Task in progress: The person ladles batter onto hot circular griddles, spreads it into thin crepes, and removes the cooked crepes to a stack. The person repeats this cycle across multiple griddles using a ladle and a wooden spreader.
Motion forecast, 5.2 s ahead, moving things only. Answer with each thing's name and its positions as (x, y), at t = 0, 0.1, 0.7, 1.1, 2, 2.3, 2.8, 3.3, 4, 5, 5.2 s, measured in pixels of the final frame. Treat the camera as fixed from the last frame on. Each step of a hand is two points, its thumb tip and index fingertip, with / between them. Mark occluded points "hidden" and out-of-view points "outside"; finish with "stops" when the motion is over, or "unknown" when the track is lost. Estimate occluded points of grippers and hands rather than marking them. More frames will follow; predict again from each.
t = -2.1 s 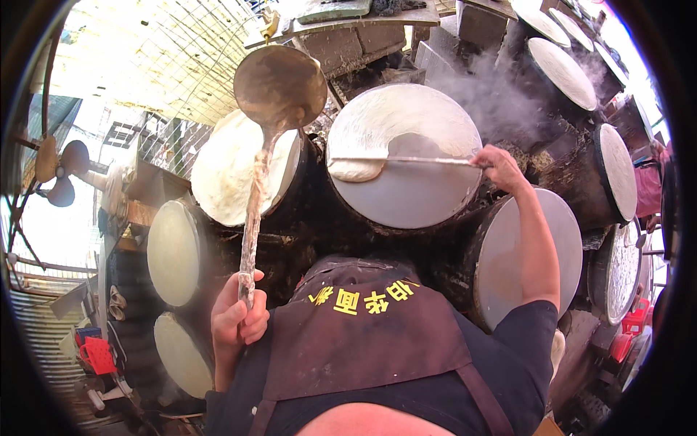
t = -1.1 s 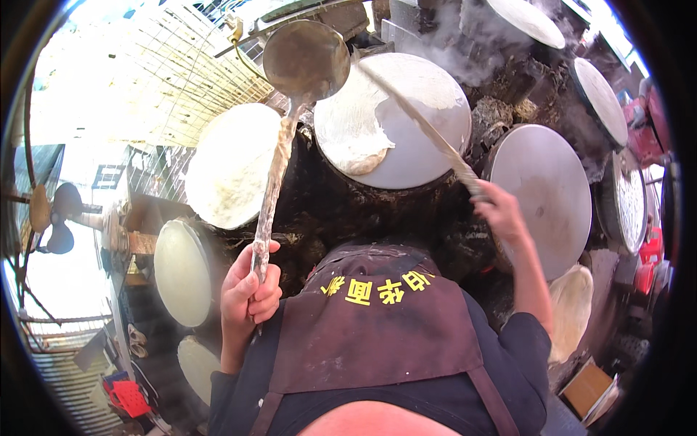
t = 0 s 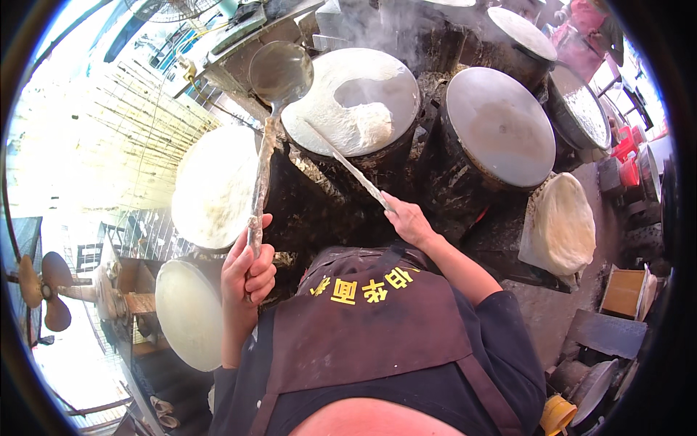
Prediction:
long-handled metal ladle: (270, 129) (272, 125) (298, 110) (311, 101) (329, 120) (350, 109) (306, 114) (296, 127) (317, 148) (330, 162) (317, 202)
flat wooden spreader stick: (351, 168) (376, 155) (403, 130) (407, 116) (418, 104) (394, 88) (411, 94) (399, 98) (379, 110) (376, 164) (374, 163)
left hand: (247, 244)/(265, 218) (249, 243)/(266, 215) (269, 220)/(287, 198) (276, 207)/(295, 186) (298, 193)/(315, 179) (320, 171)/(336, 160) (282, 199)/(301, 181) (289, 228)/(300, 206) (309, 224)/(318, 206) (320, 188)/(334, 178) (291, 265)/(302, 243)
right hand: (391, 205)/(386, 184) (410, 208)/(407, 185) (435, 175)/(431, 157) (429, 147)/(426, 129) (428, 156)/(432, 131) (403, 112)/(399, 93) (416, 123)/(417, 104) (410, 132)/(408, 111) (419, 132)/(403, 118) (401, 208)/(400, 181) (405, 199)/(395, 174)

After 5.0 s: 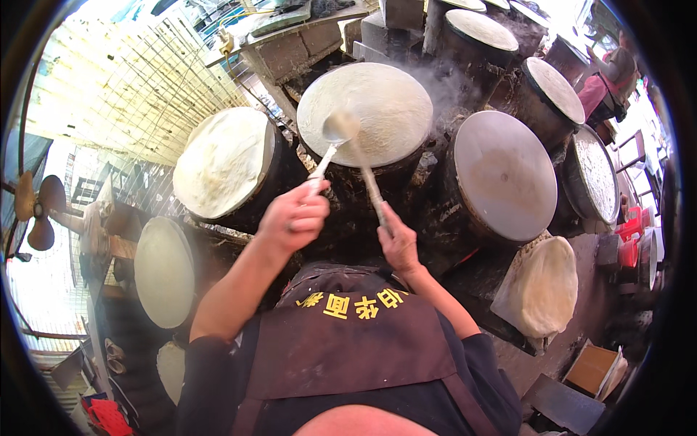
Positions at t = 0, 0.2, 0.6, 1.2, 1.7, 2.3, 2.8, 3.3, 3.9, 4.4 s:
long-handled metal ladle: (323, 166) (301, 199) (262, 227) (237, 249) (202, 275) (185, 298) (226, 284) (391, 267) (447, 271) (375, 374)
flat wooden spreader stick: (369, 180) (369, 178) (364, 170) (192, 322) (227, 343) (220, 366) (229, 364) (347, 363) (413, 376) outside
thin round crepe: (222, 161) (222, 161) (222, 161) (222, 161) (225, 162) (216, 164) (378, 282) (547, 281) (529, 281) (545, 287)
left hand: (307, 187)/(323, 182) (261, 250)/(277, 233) (234, 282)/(246, 264) (222, 296)/(239, 282) (215, 340)/(217, 321) (203, 369)/(218, 370) (212, 358)/(227, 339) (326, 356)/(341, 389) (393, 372)/(418, 394) outside
right hand: (383, 227)/(387, 202) (390, 220)/(386, 194) (385, 205)/(380, 180) (253, 312)/(229, 299) (235, 209)/(218, 203) (231, 178)/(219, 178) (391, 284)/(380, 279) (577, 300)/(580, 291) (555, 311)/(559, 309) (566, 272)/(577, 262)

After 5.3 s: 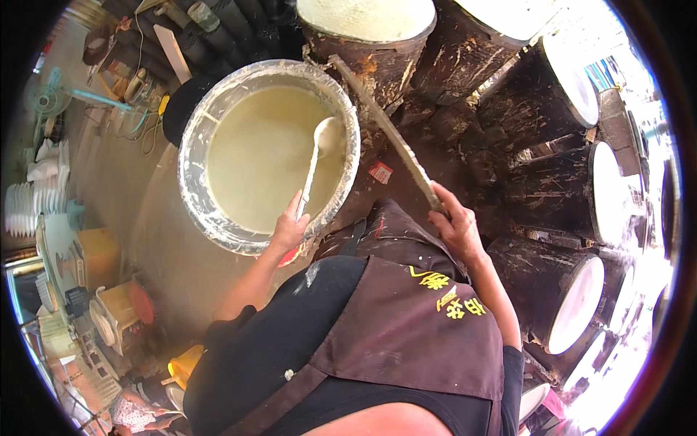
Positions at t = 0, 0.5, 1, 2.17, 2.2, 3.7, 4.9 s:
long-handled metal ladle: (314, 161) (311, 170) (330, 195) (524, 169) (539, 181) (623, 302) (644, 219)
flat wooden spreader stick: (393, 134) (411, 160) (383, 189) (514, 202) (525, 214) (546, 347) (576, 325)
left hand: (304, 216)/(295, 189) (304, 210)/(300, 186) (317, 249)/(333, 228) (473, 201)/(486, 180) (491, 206)/(503, 188) (613, 282)/(611, 282) (629, 186)/(622, 198)
right hand: (435, 213)/(435, 184) (446, 239)/(447, 213) (440, 240)/(432, 215) (489, 278)/(505, 263) (495, 286)/(512, 274) (530, 340)/(534, 348) (558, 322)/(565, 325)

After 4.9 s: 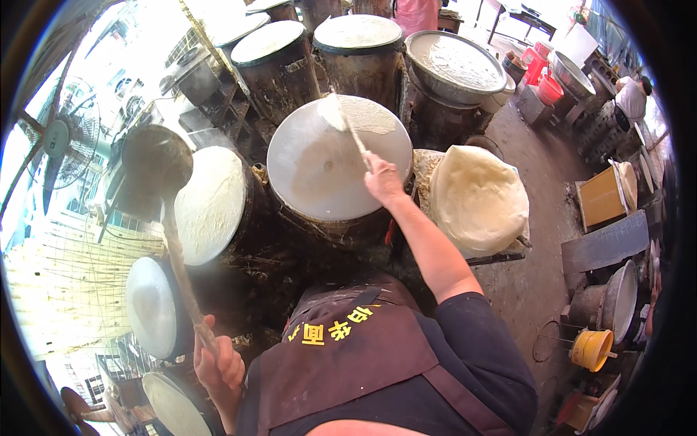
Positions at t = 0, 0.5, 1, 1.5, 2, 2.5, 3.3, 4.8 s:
long-handled metal ladle: (171, 229) (178, 219) (189, 234) (190, 244) (183, 250) (186, 260) (200, 248) (211, 268)
flat wooden spreader stick: (354, 133) (329, 139) (324, 148) (341, 139) (330, 130) (327, 157) (324, 157) (381, 227)
left hand: (197, 350)/(206, 316) (215, 352)/(220, 314) (242, 367)/(244, 328) (247, 372)/(247, 335) (243, 377)/(244, 340) (254, 384)/(254, 345) (270, 376)/(268, 335) (220, 354)/(235, 328)
right hand: (371, 170)/(366, 153) (356, 178)/(347, 160) (368, 175)/(354, 159) (383, 154)/(370, 139) (382, 145)/(367, 136) (384, 149)/(367, 144) (385, 139)/(374, 137) (392, 255)/(386, 235)

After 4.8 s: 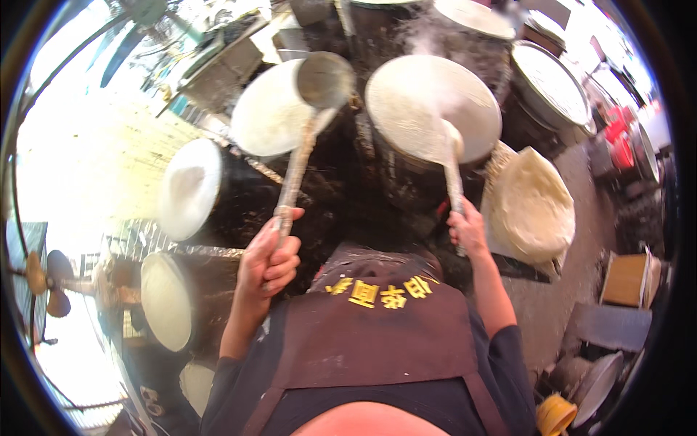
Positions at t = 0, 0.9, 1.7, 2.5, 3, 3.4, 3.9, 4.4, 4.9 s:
long-handled metal ladle: (305, 140) (349, 134) (414, 108) (437, 103) (422, 106) (405, 113) (402, 146) (410, 145) (436, 133)
flat wooden spreader stick: (453, 185) (456, 156) (468, 135) (481, 119) (481, 131) (482, 131) (478, 108) (496, 135) (448, 179)
left hand: (271, 229)/(296, 211) (313, 235)/(337, 216) (376, 212)/(395, 198) (407, 200)/(420, 188) (391, 215)/(406, 196) (386, 229)/(393, 205) (380, 251)/(392, 231) (393, 204)/(401, 194) (449, 172)/(443, 167)
right hand: (454, 215)/(454, 195) (478, 211)/(478, 191) (495, 177)/(494, 158) (482, 150)/(486, 132) (482, 161)/(487, 141) (482, 162)/(485, 142) (486, 139)/(484, 121) (508, 185)/(509, 162) (452, 223)/(454, 198)

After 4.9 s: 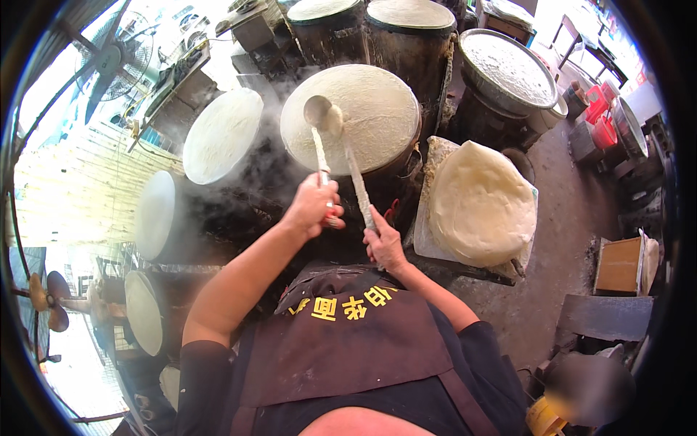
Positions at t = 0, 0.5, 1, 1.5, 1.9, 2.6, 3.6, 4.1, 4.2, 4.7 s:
long-handled metal ladle: (319, 147) (258, 193) (242, 224) (223, 246) (202, 273) (167, 327) (178, 374) (176, 379) (175, 379) (180, 346)
flat wooden spreader stick: (359, 187) (383, 171) (362, 191) (353, 191) (341, 194) (183, 380) (208, 394) (211, 402) stops
thin round crepe: (143, 312) (143, 312) (143, 312) (143, 312) (143, 312) (143, 312) (158, 314) (122, 324) (112, 316) (239, 253)
left hand: (336, 184)/(333, 180) (236, 252)/(249, 234) (224, 284)/(233, 270) (218, 297)/(224, 280) (209, 310)/(215, 291) (179, 351)/(187, 335) (200, 389)/(204, 386) (204, 399)/(203, 394) (204, 400)/(206, 395) (206, 395)/(204, 381)
right hand: (367, 232)/(370, 207) (403, 226)/(403, 199) (385, 241)/(382, 213) (382, 238)/(373, 212) (359, 231)/(350, 205) (207, 341)/(190, 347) (145, 277)/(146, 276) (106, 295)/(107, 295) (101, 280)/(102, 279) (323, 174)/(319, 171)

